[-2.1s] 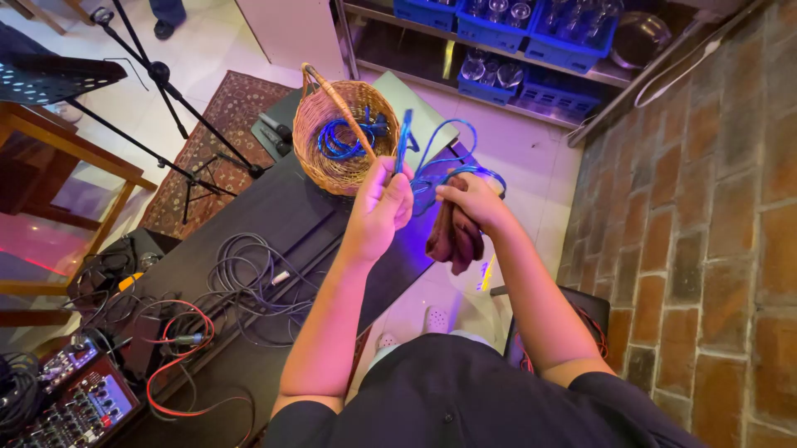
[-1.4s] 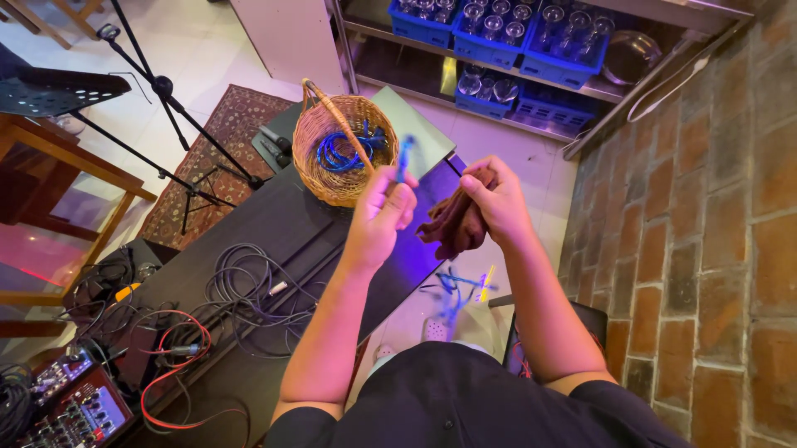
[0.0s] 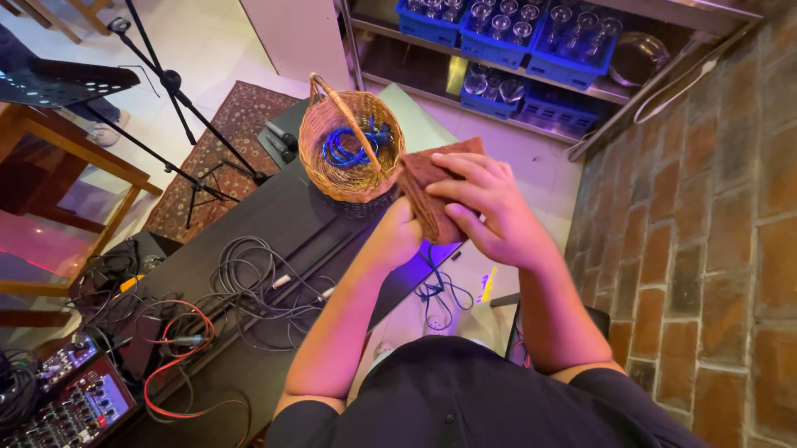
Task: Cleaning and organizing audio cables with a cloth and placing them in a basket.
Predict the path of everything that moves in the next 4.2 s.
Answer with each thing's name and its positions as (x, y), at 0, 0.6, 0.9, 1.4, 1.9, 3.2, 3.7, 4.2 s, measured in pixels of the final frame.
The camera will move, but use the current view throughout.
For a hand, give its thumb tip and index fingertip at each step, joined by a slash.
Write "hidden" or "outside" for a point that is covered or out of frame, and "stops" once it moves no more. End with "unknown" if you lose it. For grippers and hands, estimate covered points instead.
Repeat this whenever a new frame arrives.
blue audio cable: (436, 284) (442, 282) (447, 278) (483, 207) (449, 191) (422, 195) (505, 217) (469, 176)
brown cloth: (436, 189) (455, 197) (454, 206) (495, 187) (478, 197) (511, 199) (527, 203) (503, 227)
left hand: (439, 210)/(448, 186) (443, 195)/(448, 185) (449, 201)/(459, 190) (472, 220)/(476, 222) (433, 206)/(443, 198) (450, 217)/(430, 214) (505, 236)/(506, 253) (497, 216)/(502, 212)
right hand: (450, 219)/(433, 188) (477, 202)/(455, 163) (461, 220)/(442, 168) (480, 179)/(488, 172) (480, 187)/(479, 178) (490, 195)/(503, 186) (517, 203)/(522, 187) (508, 222)/(499, 216)

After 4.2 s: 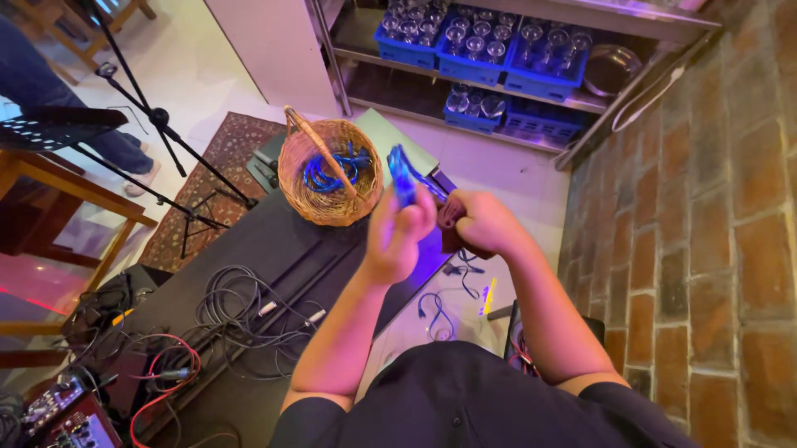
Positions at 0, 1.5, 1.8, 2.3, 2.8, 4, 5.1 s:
blue audio cable: (405, 178) (424, 240) (335, 266) (242, 319) (278, 315) (406, 424) outside
brown cloth: (453, 224) (447, 220) (386, 239) (334, 316) (378, 303) (371, 349) (464, 422)
left hand: (413, 212)/(424, 209) (407, 245)/(417, 272) (277, 302)/(330, 307) (265, 349)/(286, 329) (329, 291)/(312, 298) outside/(439, 406) outside
right hand: (457, 218)/(449, 214) (447, 222)/(433, 205) (401, 237)/(383, 239) (341, 310)/(328, 318) (381, 294)/(345, 309) (374, 338)/(364, 354) (455, 419)/(461, 435)

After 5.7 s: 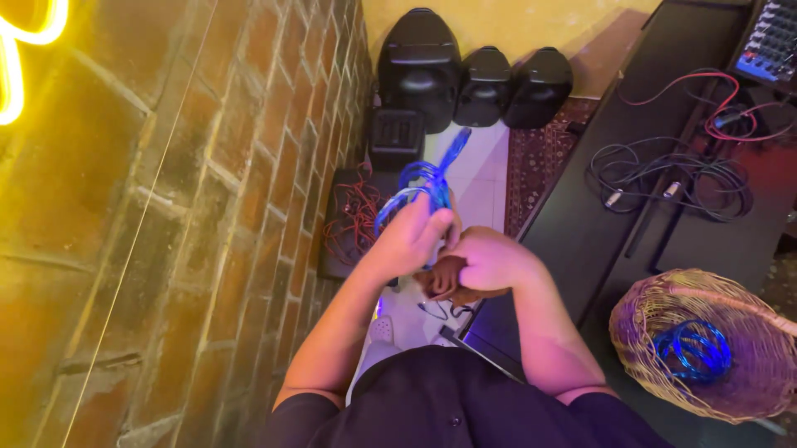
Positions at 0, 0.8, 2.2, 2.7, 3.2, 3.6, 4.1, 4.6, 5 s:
blue audio cable: (418, 189) (442, 243) (407, 177) (416, 218) (405, 213) (369, 176) (404, 177) (381, 176) (442, 233)
brown cloth: (446, 280) (504, 227) (455, 243) (479, 203) (497, 201) (465, 231) (456, 259) (467, 223) (482, 202)
left hand: (443, 210)/(447, 213) (453, 245)/(447, 269) (441, 202)/(438, 201) (444, 239)/(438, 248) (382, 224)/(411, 243) (360, 218)/(394, 203) (460, 221)/(439, 212) (428, 209)/(405, 202) (449, 265)/(453, 269)
right hand: (459, 278)/(444, 272) (485, 217)/(492, 213) (463, 244)/(456, 229) (489, 209)/(478, 188) (513, 210)/(489, 186) (480, 231)/(458, 220) (465, 253)/(453, 246) (482, 232)/(467, 210) (467, 205)/(473, 184)

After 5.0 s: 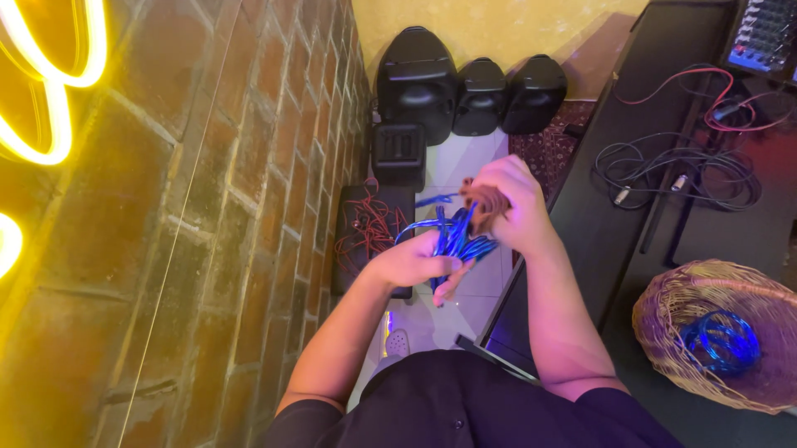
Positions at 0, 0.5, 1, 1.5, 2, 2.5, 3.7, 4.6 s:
blue audio cable: (448, 239) (393, 194) (349, 198) (414, 197) (435, 224) (433, 219) (422, 187) (431, 205)
brown cloth: (484, 205) (449, 207) (449, 240) (479, 232) (503, 208) (491, 202) (473, 255) (511, 259)
left hand: (458, 270)/(462, 273) (402, 221)/(419, 225) (373, 230)/(386, 225) (456, 223)/(431, 232) (475, 256)/(457, 267) (422, 234)/(407, 256) (457, 208)/(463, 213) (479, 238)/(470, 219)
right hand: (470, 210)/(475, 188) (458, 213)/(447, 191) (467, 245)/(448, 224) (492, 233)/(482, 214) (497, 207)/(496, 193) (489, 204)/(484, 187) (467, 256)/(471, 240) (521, 224)/(491, 222)

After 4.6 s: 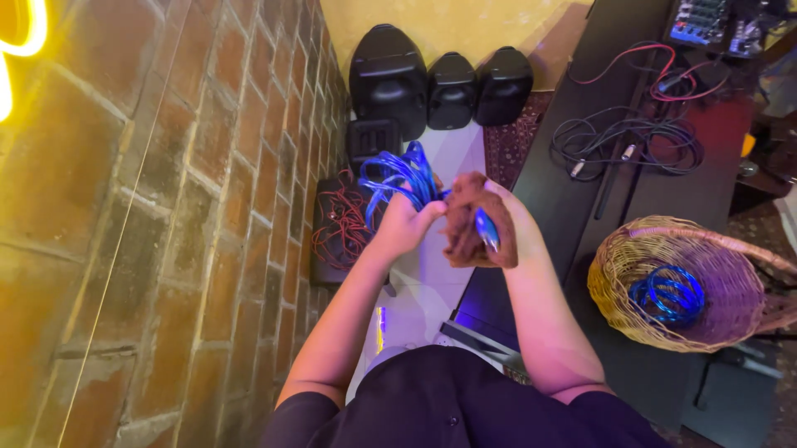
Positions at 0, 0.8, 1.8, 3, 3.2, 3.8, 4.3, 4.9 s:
blue audio cable: (401, 179) (452, 255) outside (775, 264) outside outside outside (741, 277)
brown cloth: (477, 224) (489, 298) (777, 338) (712, 313) (759, 320) outside outside outside
left hand: (447, 207)/(439, 192) (460, 295)/(471, 278) (724, 307)/(738, 261) (701, 269)/(685, 241) (755, 280)/(742, 247) (795, 287)/(790, 265) outside (711, 241)/(699, 235)
right hand: (483, 190)/(457, 192) (482, 306)/(475, 251) (777, 307)/outside (697, 286)/(708, 253) (745, 296)/(751, 267) outside outside outside

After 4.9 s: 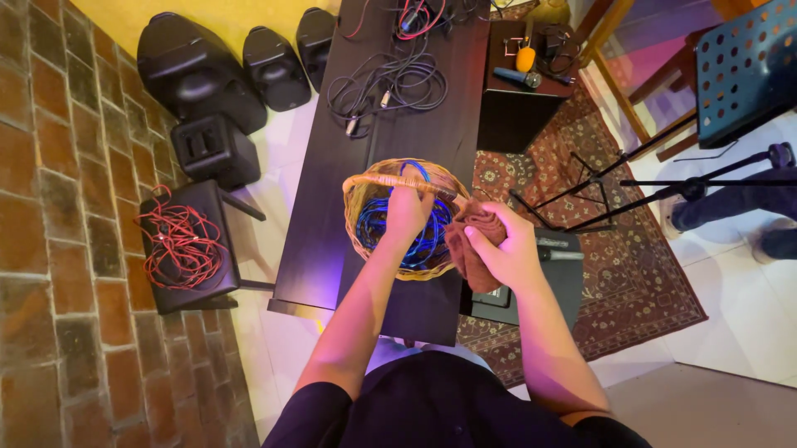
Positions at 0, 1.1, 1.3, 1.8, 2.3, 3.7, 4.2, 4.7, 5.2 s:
brown cloth: (474, 245) (476, 238) (469, 237) (412, 228) (202, 235) (61, 160) (139, 185) (157, 187) (115, 163)
tangled red cable: (181, 245) (181, 245) (181, 245) (181, 245) (181, 245) (181, 245) (181, 245) (168, 218) (132, 155)
left hand: (430, 189)/(422, 185) (419, 237)/(407, 211) (430, 237)/(428, 214) (379, 273)/(356, 206) (175, 278)/(138, 223) (46, 180)/(23, 158) (141, 201)/(126, 186) (161, 207)/(156, 199) (80, 146)/(76, 133)
right hand: (470, 229)/(480, 208) (472, 225)/(477, 205) (466, 225)/(475, 205) (403, 220)/(415, 199) (195, 226)/(205, 204) (55, 150)/(75, 146) (142, 176)/(143, 174) (158, 179)/(157, 174) (105, 149)/(98, 127)

